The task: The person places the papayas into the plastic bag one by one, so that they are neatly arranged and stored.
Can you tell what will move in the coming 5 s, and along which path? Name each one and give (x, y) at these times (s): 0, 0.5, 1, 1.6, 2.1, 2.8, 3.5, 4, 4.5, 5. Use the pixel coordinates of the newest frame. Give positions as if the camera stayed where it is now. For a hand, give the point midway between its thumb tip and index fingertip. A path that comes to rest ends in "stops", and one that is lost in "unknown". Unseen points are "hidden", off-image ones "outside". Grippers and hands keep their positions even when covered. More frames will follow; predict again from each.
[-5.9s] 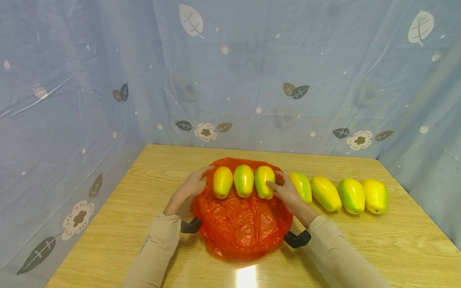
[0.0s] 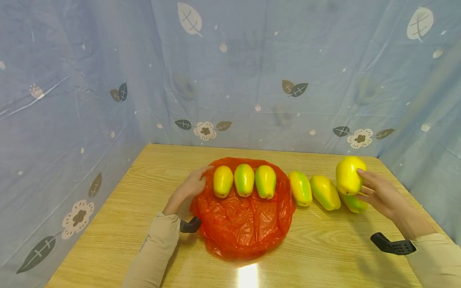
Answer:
yellow papaya with green patch: (350, 175) (317, 183) (290, 189) (264, 197) (248, 203) (230, 210) (222, 210) stops
right hand: (359, 172) (329, 176) (301, 181) (273, 188) (256, 194) (235, 202) (226, 205) (228, 202) (247, 185) (274, 171)

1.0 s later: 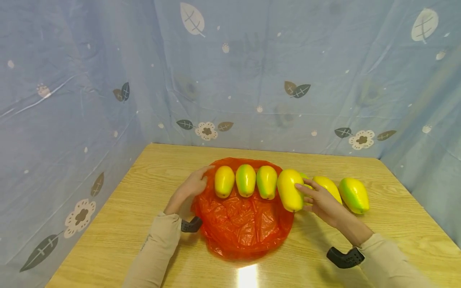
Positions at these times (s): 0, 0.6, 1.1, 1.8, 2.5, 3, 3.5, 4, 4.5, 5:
yellow papaya with green patch: (291, 190) (266, 198) (249, 203) (231, 210) (223, 210) stops
right hand: (302, 182) (274, 189) (257, 194) (236, 202) (227, 205) (229, 202) (248, 185) (275, 172) (307, 167) (326, 165)

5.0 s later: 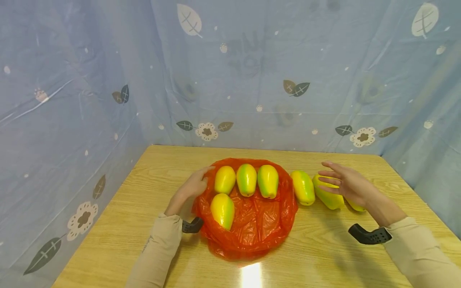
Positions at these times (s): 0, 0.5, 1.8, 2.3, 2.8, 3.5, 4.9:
yellow papaya with green stripe: (356, 206) (356, 206) (356, 206) (356, 206) (356, 206) (360, 195) (367, 187)
right hand: (326, 163) (343, 165) (380, 171) (388, 175) unknown

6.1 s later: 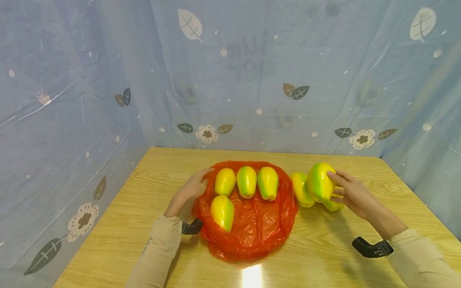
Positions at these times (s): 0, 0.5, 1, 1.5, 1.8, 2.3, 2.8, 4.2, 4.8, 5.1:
yellow papaya with green stripe: (321, 182) (306, 186) (289, 190) (271, 198) (263, 201) (252, 210) (246, 213) stops
right hand: (334, 172) (317, 175) (300, 178) (280, 186) (271, 189) (259, 197) (252, 201) (271, 190) (296, 174) (306, 170)

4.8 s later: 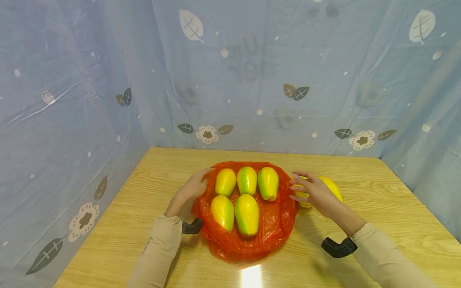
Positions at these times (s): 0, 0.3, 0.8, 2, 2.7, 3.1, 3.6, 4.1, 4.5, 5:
yellow papaya with green side: (332, 189) (332, 189) (332, 189) (332, 189) (327, 193) (326, 193) (331, 189) (332, 180) (318, 179) (303, 185)
right hand: (296, 174) (306, 170) (322, 168) (346, 175) (335, 180) (334, 183) (341, 180) (342, 169) (330, 168) (312, 173)

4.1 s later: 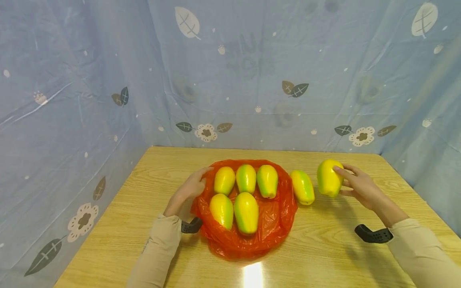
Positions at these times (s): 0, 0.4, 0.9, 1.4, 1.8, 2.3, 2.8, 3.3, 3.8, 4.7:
yellow papaya with green side: (330, 178) (315, 177) (301, 183) (282, 192) (274, 200) (270, 209) (270, 215) stops
right hand: (341, 167) (329, 166) (311, 171) (292, 180) (281, 187) (277, 195) (276, 202) (277, 204) (276, 204) (305, 173)

